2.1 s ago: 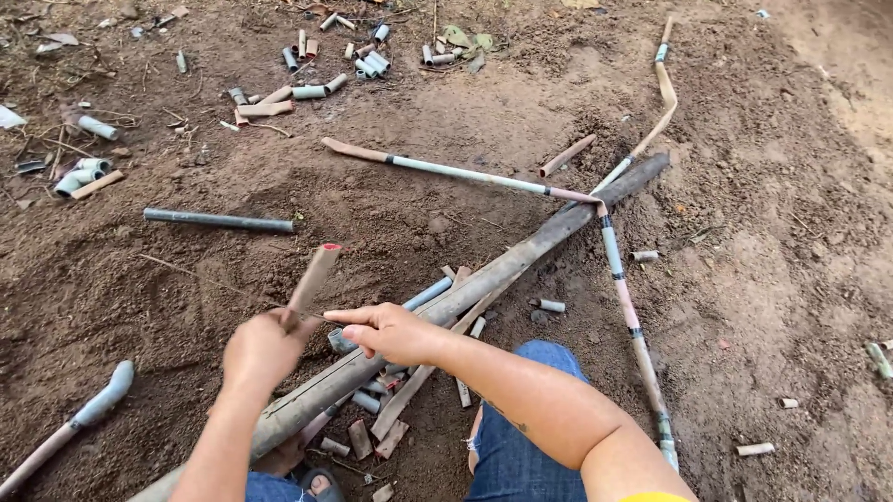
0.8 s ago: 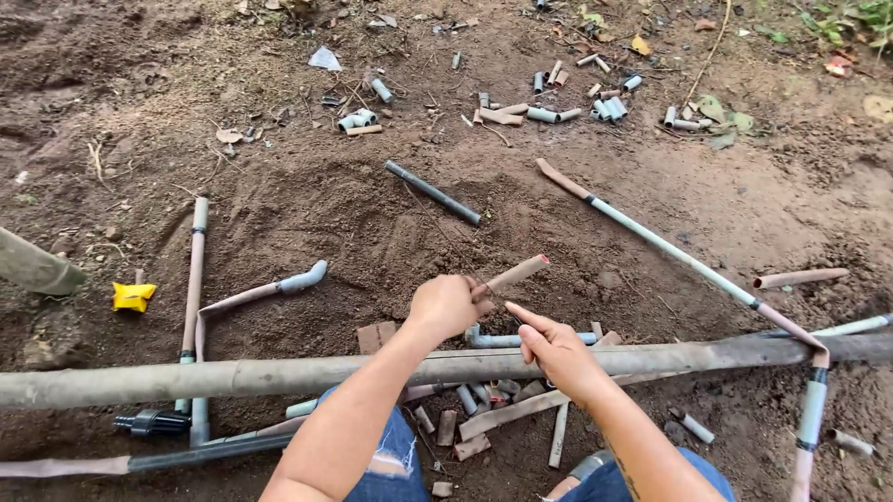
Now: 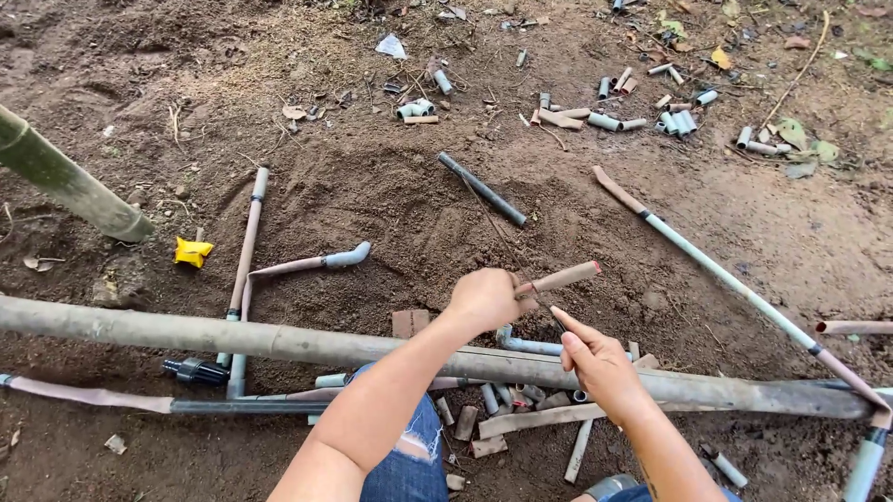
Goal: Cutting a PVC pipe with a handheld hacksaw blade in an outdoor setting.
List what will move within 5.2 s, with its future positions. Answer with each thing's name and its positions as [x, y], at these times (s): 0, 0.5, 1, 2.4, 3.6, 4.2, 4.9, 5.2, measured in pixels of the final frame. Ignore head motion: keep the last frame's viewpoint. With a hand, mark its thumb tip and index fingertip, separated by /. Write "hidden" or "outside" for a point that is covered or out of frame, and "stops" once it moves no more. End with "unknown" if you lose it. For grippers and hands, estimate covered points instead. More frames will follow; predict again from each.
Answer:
short pinkish-brown pipe piece: [547, 283] [518, 245] [549, 282] [555, 284] [536, 269] [548, 291] [524, 260] [548, 292]
hacksaw blade with black taped grip: [513, 259] [526, 285] [526, 272] [537, 294] [533, 293] [530, 297] [531, 297] [522, 285]
left hand: [534, 308]/[510, 307] [513, 277]/[497, 288] [531, 301]/[519, 304] [540, 309]/[529, 305] [529, 293]/[516, 295] [528, 311]/[517, 309] [512, 286]/[504, 288] [530, 302]/[512, 307]

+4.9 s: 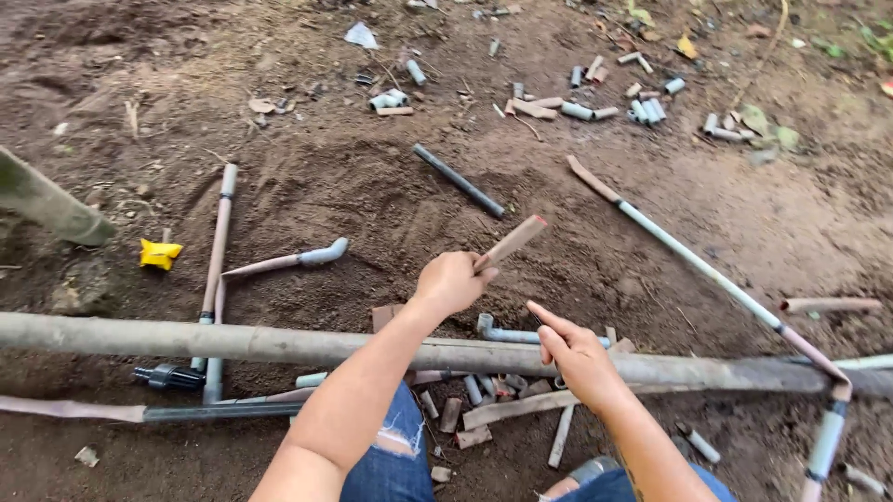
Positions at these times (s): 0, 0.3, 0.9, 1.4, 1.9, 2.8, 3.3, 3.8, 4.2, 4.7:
short pinkish-brown pipe piece: [501, 250] [526, 280] [520, 263] [527, 276] [511, 262] [530, 281] [523, 264] [521, 268] [509, 280] [465, 288]
hacksaw blade with black taped grip: [509, 286] [500, 274] [517, 295] [517, 290] [512, 295] [500, 268] [517, 285] [520, 290] [495, 278] [481, 331]
left hand: [490, 276]/[483, 278] [509, 290]/[491, 297] [502, 289]/[497, 291] [508, 294]/[496, 301] [495, 284]/[480, 296] [508, 298]/[490, 305] [507, 286]/[491, 299] [510, 296]/[494, 296] [499, 307]/[476, 308] [450, 325]/[434, 319]
right hand: [546, 332]/[529, 307] [546, 332]/[534, 306] [548, 339]/[533, 312] [547, 337]/[530, 309] [546, 338]/[533, 312] [544, 331]/[532, 305] [551, 333]/[537, 309] [552, 332]/[538, 308] [541, 341]/[529, 319] [503, 374]/[493, 349]

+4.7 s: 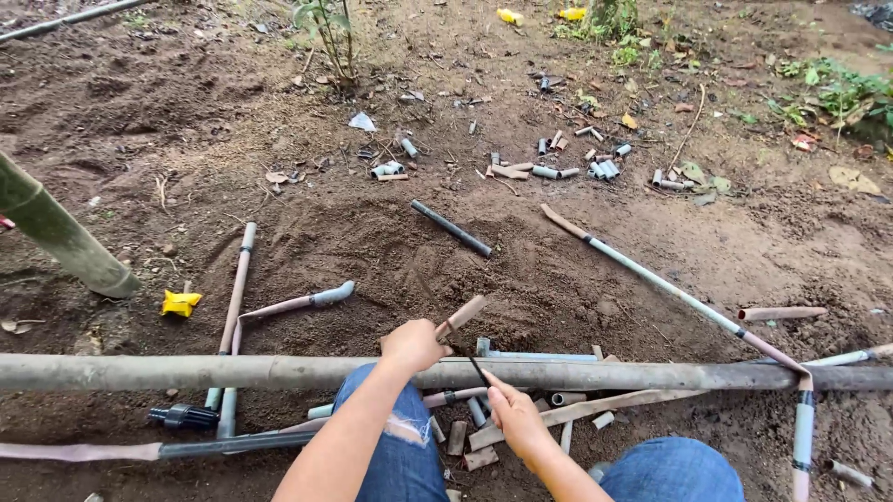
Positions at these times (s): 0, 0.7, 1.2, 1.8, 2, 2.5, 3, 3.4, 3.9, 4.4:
short pinkish-brown pipe piece: [453, 321] [451, 335] [442, 336] [457, 338] [460, 335] [482, 298] [470, 260] [476, 278] [483, 293] [488, 297]
hacksaw blade with black taped grip: [470, 357] [460, 349] [452, 355] [466, 371] [467, 372] [495, 347] [497, 369] [501, 332] [494, 349] [497, 363]
left hand: [442, 354]/[427, 351] [439, 357]/[418, 349] [432, 360]/[412, 355] [441, 361]/[427, 358] [447, 357]/[430, 355] [470, 312]/[452, 315] [452, 276]/[444, 280] [460, 287]/[447, 294] [467, 301]/[454, 309] [468, 311]/[460, 313]
right hand: [492, 393]/[482, 374] [501, 428]/[488, 407] [490, 443]/[481, 418] [501, 446]/[488, 431] [508, 428]/[482, 431] [525, 428]/[504, 426] [525, 423]/[509, 412] [535, 430]/[520, 411] [524, 434]/[512, 413] [517, 426]/[514, 398]

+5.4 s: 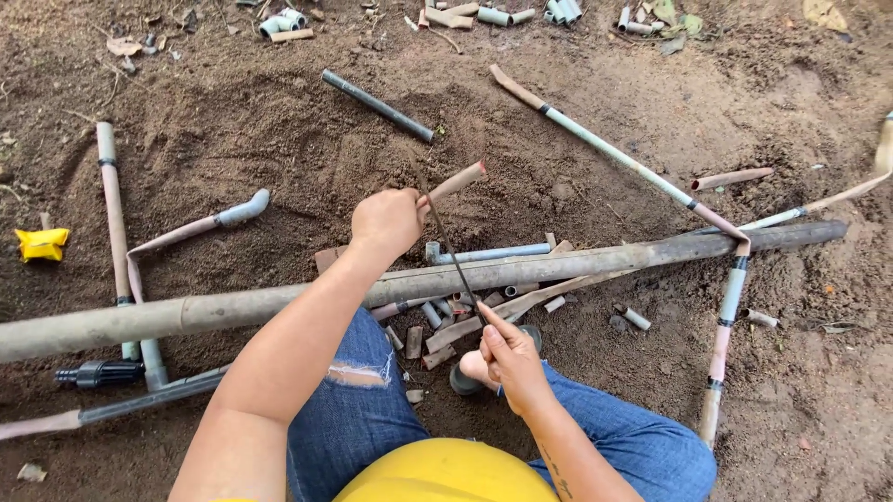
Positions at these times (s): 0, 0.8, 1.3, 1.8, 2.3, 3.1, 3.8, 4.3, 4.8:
short pinkish-brown pipe piece: [442, 191] [461, 207] [477, 234] [457, 208] [481, 241] [476, 219] [468, 217] [468, 220] [467, 205]
hacksaw blade with black taped grip: [452, 257] [460, 246] [460, 225] [461, 262] [465, 223] [471, 250] [473, 218] stops
left hand: [426, 207]/[411, 215] [447, 222]/[429, 233] [454, 237]/[429, 247] [445, 222]/[423, 236] [460, 239]/[435, 253] [456, 235]/[439, 243] [450, 232]/[436, 237] [467, 243]/[438, 241] [438, 199]/[431, 220]
right hand: [488, 329]/[480, 305] [488, 318]/[479, 293] [491, 318]/[484, 293] [487, 321]/[480, 296] [492, 305]/[485, 283] [493, 309]/[485, 286] [499, 306]/[491, 281] [501, 307]/[493, 284] [500, 306]/[487, 288]

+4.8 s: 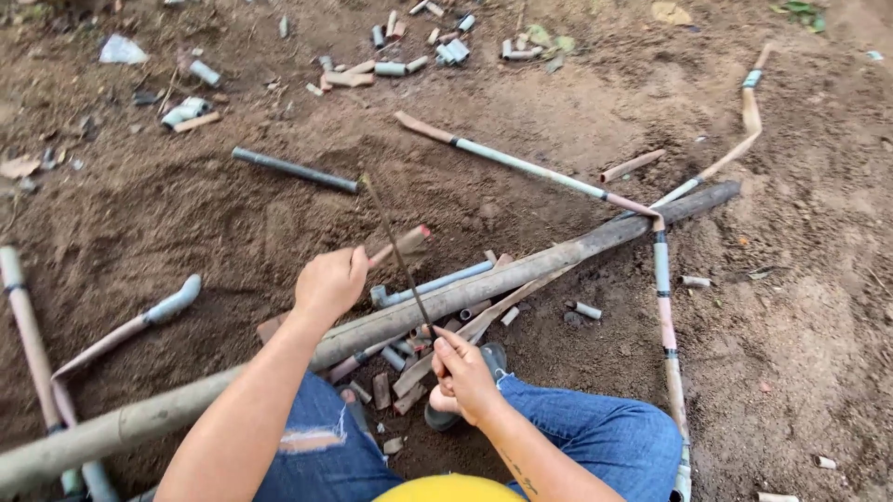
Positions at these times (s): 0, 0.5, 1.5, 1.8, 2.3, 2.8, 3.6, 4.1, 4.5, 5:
short pinkish-brown pipe piece: [389, 252] [368, 235] [372, 249] [376, 251] [395, 250] [409, 270] [407, 256] [398, 249] [399, 250] [414, 253]
hacksaw blade with black taped grip: [400, 261] [391, 276] [388, 290] [387, 284] [405, 291] [394, 270] [378, 255] [375, 254] [375, 255] [393, 260]
left hand: [358, 253]/[357, 274] [337, 232]/[340, 264] [345, 245]/[350, 268] [345, 245]/[351, 276] [375, 256]/[369, 271] [375, 253]/[370, 289] [398, 256]/[383, 288] [393, 255]/[378, 287] [392, 256]/[379, 286] [407, 251]/[393, 282]
right hand: [440, 343]/[426, 327] [442, 358]/[426, 344] [439, 353]/[427, 333] [441, 354]/[430, 336] [445, 345]/[435, 326] [435, 340]/[424, 322] [411, 341]/[415, 309] [528, 411]/[452, 342] [495, 488]/[477, 457] [443, 417]/[460, 409]

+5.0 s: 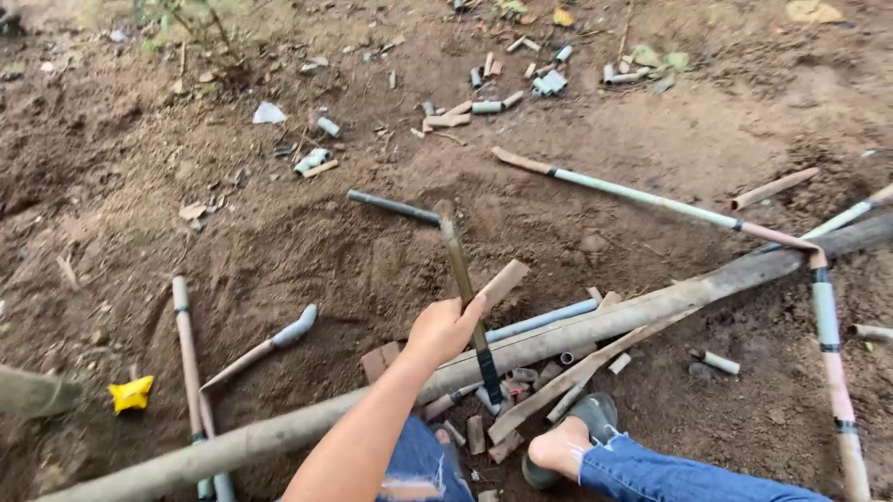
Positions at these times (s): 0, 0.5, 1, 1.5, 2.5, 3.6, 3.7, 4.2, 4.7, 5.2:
short pinkish-brown pipe piece: [490, 294] [490, 289] [482, 285] [481, 290] [483, 278] [487, 343] stops
hacksaw blade with black taped grip: [469, 301] [470, 286] [464, 287] [463, 293] [534, 300] [523, 355] [510, 358] [486, 353] [479, 352] [473, 342]
left hand: [483, 293]/[470, 322] [479, 294]/[466, 317] [473, 293]/[462, 319] [474, 297]/[466, 322] [461, 265]/[497, 305] [470, 358]/[470, 350] [469, 357]/[472, 353] [466, 354]/[469, 356] stops
right hand: [523, 465]/[542, 457] [532, 462]/[549, 467] [537, 443]/[547, 450] [517, 402]/[513, 324] [540, 371]/[537, 345] [554, 433]/[549, 392] [545, 431]/[537, 389] [522, 418]/[513, 381] [522, 420]/[511, 383] [515, 406]/[504, 371]

